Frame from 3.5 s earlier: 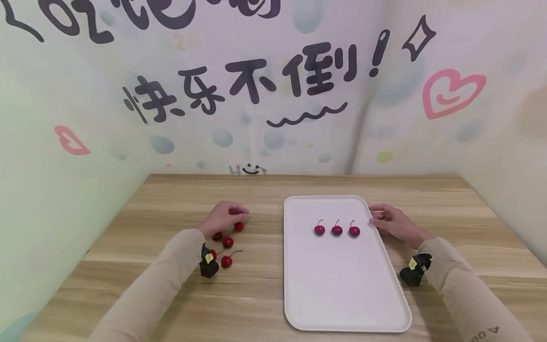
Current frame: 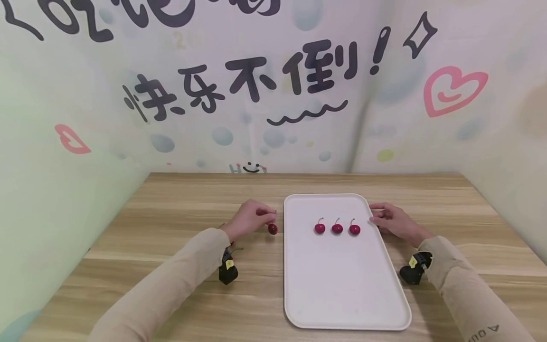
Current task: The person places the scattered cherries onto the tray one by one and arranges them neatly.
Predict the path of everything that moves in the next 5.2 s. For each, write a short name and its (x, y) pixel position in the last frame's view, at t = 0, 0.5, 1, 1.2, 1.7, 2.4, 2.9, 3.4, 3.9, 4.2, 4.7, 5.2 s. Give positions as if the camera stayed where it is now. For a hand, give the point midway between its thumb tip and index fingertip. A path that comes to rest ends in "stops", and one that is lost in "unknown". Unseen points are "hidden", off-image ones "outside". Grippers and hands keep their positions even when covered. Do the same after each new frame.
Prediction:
red cherry with stem: (273, 229) (293, 229) (299, 228) stops
left hand: (276, 216) (295, 217) (301, 217) (302, 218) (305, 219) (305, 220) (304, 219) (302, 216) (279, 210) (258, 212) (239, 223) (237, 229)

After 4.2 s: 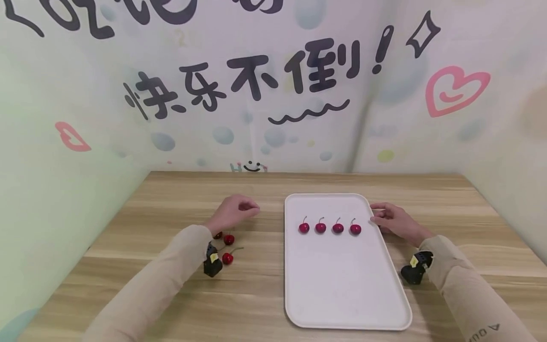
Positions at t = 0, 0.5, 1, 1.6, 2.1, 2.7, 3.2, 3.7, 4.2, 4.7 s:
red cherry with stem: (229, 239) (229, 239) (229, 239) (228, 238) (239, 234) (271, 234) (305, 251) (333, 254) (357, 260) (361, 261)
left hand: (259, 211) (240, 222) (238, 228) (240, 229) (251, 224) (282, 223) (315, 239) (338, 239) (358, 243) (364, 246)

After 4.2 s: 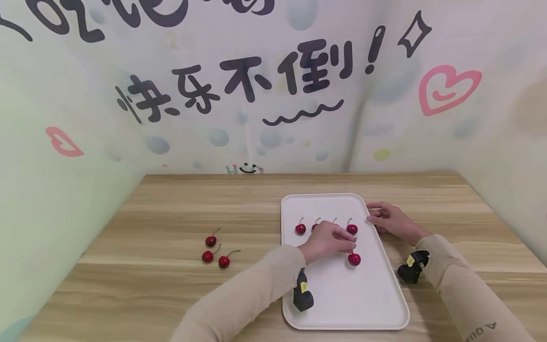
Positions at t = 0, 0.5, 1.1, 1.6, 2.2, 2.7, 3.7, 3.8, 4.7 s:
left hand: (354, 243) (360, 245) (359, 246) (357, 245) (356, 246) (346, 242) (241, 217) (233, 219) (219, 230)

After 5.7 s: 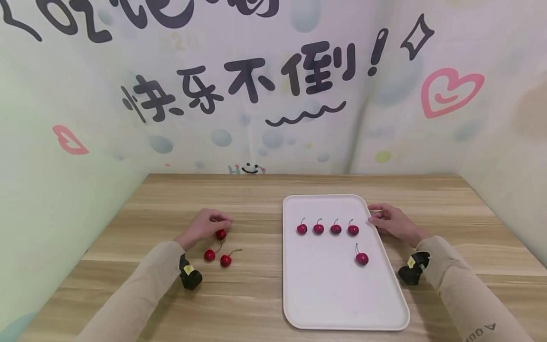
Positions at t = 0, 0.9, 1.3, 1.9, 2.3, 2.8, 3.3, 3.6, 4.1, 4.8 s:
red cherry with stem: (221, 234) (277, 237) (312, 249) (335, 256) (341, 259) stops
left hand: (231, 223) (286, 226) (318, 235) (337, 243) (340, 244) (340, 244) (341, 245) (342, 246) (340, 244) (327, 235)

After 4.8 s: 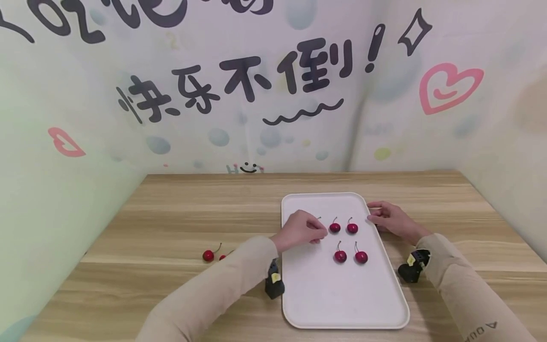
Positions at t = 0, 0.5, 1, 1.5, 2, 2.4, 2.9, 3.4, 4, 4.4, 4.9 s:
red cherry with stem: (222, 257) (222, 257) (222, 257) (222, 257) (225, 258) (233, 258) (252, 254) (255, 248) (277, 244) (299, 250) (319, 256)
left hand: (325, 234) (272, 233) (245, 242) (240, 249) (242, 246) (246, 244) (252, 239) (257, 232) (281, 227) (303, 234) (322, 240)

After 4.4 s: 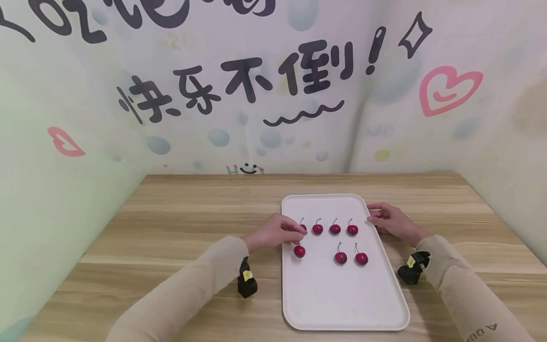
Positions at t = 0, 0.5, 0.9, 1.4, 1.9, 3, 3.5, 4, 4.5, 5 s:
red cherry with stem: (299, 251) (319, 257) stops
left hand: (303, 235) (322, 241) (323, 244) (321, 246) (319, 246) (297, 238) (246, 232) (226, 240) (225, 246) (223, 247)

